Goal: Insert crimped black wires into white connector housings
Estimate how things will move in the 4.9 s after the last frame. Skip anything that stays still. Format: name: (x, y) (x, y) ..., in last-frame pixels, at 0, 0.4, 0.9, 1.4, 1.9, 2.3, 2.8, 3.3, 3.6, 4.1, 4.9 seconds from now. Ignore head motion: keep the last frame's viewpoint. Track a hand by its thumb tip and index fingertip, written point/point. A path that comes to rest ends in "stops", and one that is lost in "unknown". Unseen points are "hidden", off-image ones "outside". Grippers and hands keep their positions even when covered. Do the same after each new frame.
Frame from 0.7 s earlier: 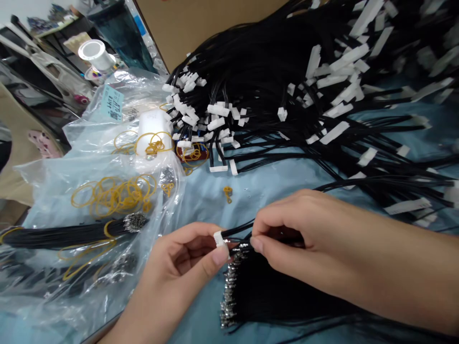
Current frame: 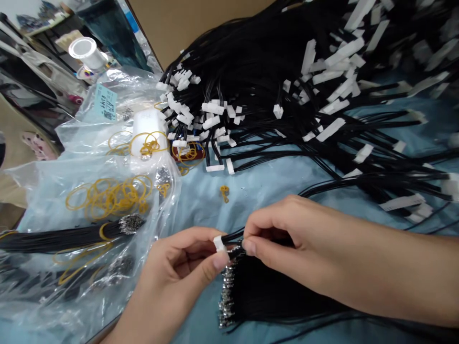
white connector housing with black wires: (220, 247) (223, 249) (218, 244) (222, 249) (222, 249) (228, 253) (225, 253) (224, 252) (225, 254) (227, 260) (213, 241)
few crimped black wires: (239, 248) (238, 250) (237, 245) (240, 250) (241, 249) (241, 253) (238, 254) (241, 249) (240, 251) (246, 255) (248, 233)
left hand: (234, 253)/(233, 247) (238, 255)/(238, 250) (231, 246)/(228, 239) (237, 254)/(230, 246) (237, 252)/(230, 246) (248, 259)/(244, 254) (251, 273)/(246, 245) (246, 259)/(237, 252) (247, 261)/(241, 258) (244, 269)/(242, 263) (227, 243)/(222, 233)
right hand: (250, 237)/(251, 260) (251, 240)/(250, 261) (244, 239)/(255, 254) (252, 245)/(270, 263) (253, 247)/(271, 264) (250, 246)/(265, 268) (245, 250)/(262, 274) (244, 253)/(256, 265) (245, 249)/(257, 268) (249, 258)/(260, 278) (257, 235)/(250, 233)

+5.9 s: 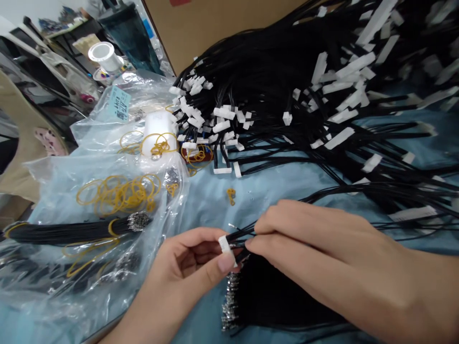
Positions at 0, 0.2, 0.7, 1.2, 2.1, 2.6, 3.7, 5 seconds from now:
white connector housing with black wires: (226, 248) (226, 249) (229, 253) (232, 255) (220, 240) (219, 241) (227, 246) (221, 239)
left hand: (240, 252)/(233, 240) (240, 254)/(233, 240) (243, 259)/(235, 242) (246, 262)/(242, 251) (229, 245)/(223, 232) (228, 243)/(222, 231) (243, 256)/(241, 238) (229, 242)/(223, 227)
right hand: (266, 233)/(276, 273) (260, 240)/(270, 270) (269, 252)/(269, 274) (265, 246)/(250, 265) (273, 252)/(243, 261) unknown

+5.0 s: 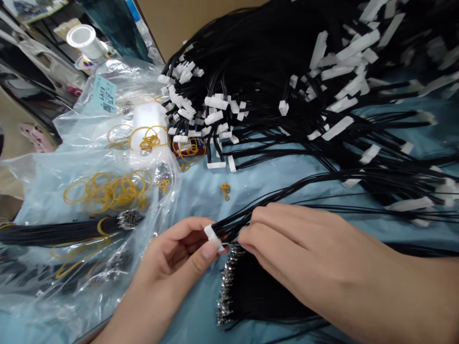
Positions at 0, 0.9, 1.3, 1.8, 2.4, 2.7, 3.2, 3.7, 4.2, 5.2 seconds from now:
white connector housing with black wires: (213, 237) (221, 245) (220, 244) (222, 245) (222, 245) (223, 244) (205, 226) (209, 230) (211, 231) (214, 238)
few crimped black wires: hidden hidden hidden hidden hidden hidden (255, 243) (243, 236) (246, 239) (251, 243)
left hand: (221, 240)/(216, 224) (232, 251)/(230, 238) (229, 248)/(228, 237) (230, 251)/(227, 239) (235, 248)/(238, 236) (233, 248)/(236, 234) (212, 227)/(208, 215) (218, 232)/(214, 221) (219, 239)/(216, 222) (220, 240)/(218, 226)
right hand: (265, 242)/(240, 247) (267, 253)/(246, 259) (260, 251)/(253, 261) (269, 255)/(255, 271) (261, 258)/(244, 267) (255, 250)/(246, 265) (284, 262)/(266, 271) (264, 235)/(265, 252) (258, 240)/(264, 254) (265, 248)/(276, 268)

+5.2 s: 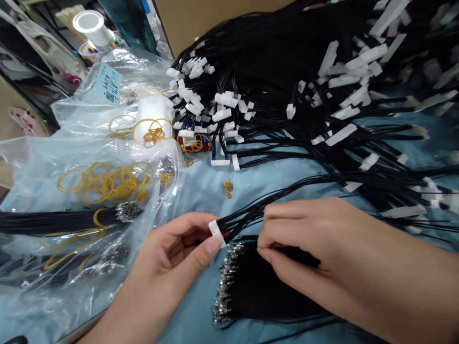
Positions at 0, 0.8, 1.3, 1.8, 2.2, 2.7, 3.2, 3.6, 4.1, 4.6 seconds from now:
white connector housing with black wires: (217, 233) (219, 236) (221, 238) (223, 240) (224, 239) (224, 239) (219, 239) (195, 257) (194, 247) (215, 236)
left hand: (223, 235)/(221, 221) (229, 241)/(229, 227) (231, 243)/(233, 234) (233, 244)/(239, 230) (236, 242)/(240, 236) (232, 241)/(240, 229) (226, 240)/(227, 230) (198, 272)/(200, 248) (197, 246)/(215, 255) (226, 240)/(224, 210)
right hand: (267, 245)/(277, 265) (261, 251)/(269, 270) (261, 247)/(274, 268) (258, 236)/(274, 263) (261, 232)/(274, 265) (248, 244)/(254, 257) (260, 245)/(266, 257) (311, 213)/(300, 192) outside/(446, 122) (268, 278)/(267, 278)

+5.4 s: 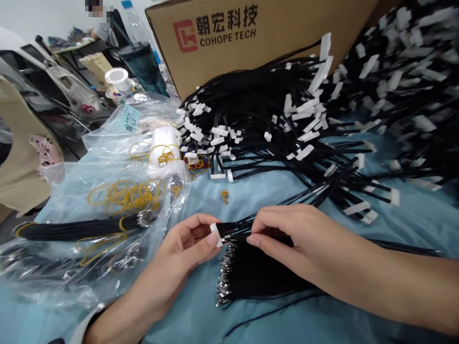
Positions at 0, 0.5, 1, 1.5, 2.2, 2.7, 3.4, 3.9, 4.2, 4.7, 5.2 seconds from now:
white connector housing with black wires: (216, 234) (218, 236) (218, 236) (219, 237) (222, 239) (222, 242) (224, 248) (226, 251) (226, 250) (225, 246) (225, 243)
left hand: (225, 231)/(222, 224) (225, 234)/(222, 229) (227, 233)/(223, 228) (226, 234)/(224, 229) (228, 238)/(227, 235) (229, 241)/(226, 235) (234, 247)/(231, 239) (237, 251)/(231, 242) (235, 251)/(229, 241) (235, 246)/(231, 239) (232, 238)/(231, 235)
right hand: (253, 235)/(261, 249) (255, 238)/(267, 254) (255, 234)/(267, 253) (256, 233)/(269, 252) (251, 235)/(265, 253) (257, 242)/(270, 256) (252, 243)/(269, 254) (251, 247)/(265, 260) (250, 244)/(263, 256) (248, 246)/(262, 255) (256, 242)/(251, 247)

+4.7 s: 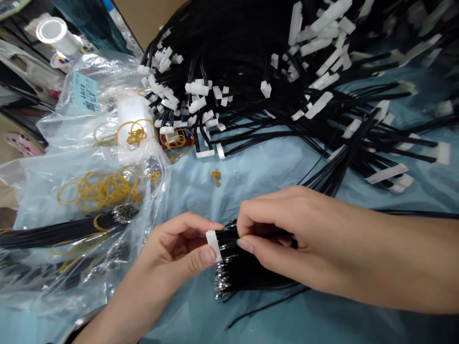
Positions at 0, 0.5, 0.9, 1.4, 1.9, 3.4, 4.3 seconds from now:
white connector housing with black wires: (214, 246) (215, 239) (211, 235) (213, 237) (214, 240) (210, 240) (209, 239)
left hand: (226, 244)/(222, 235) (223, 232)/(223, 227) (217, 229)/(218, 225) (220, 230)/(220, 225) (222, 235)/(220, 229) (219, 231)/(220, 229) (218, 231)/(219, 229)
right hand: (244, 242)/(263, 254) (254, 235)/(249, 241) (262, 233)/(249, 244) (256, 243)/(242, 247) (250, 245)/(246, 252) (256, 267)/(244, 262) (261, 264)/(252, 267)

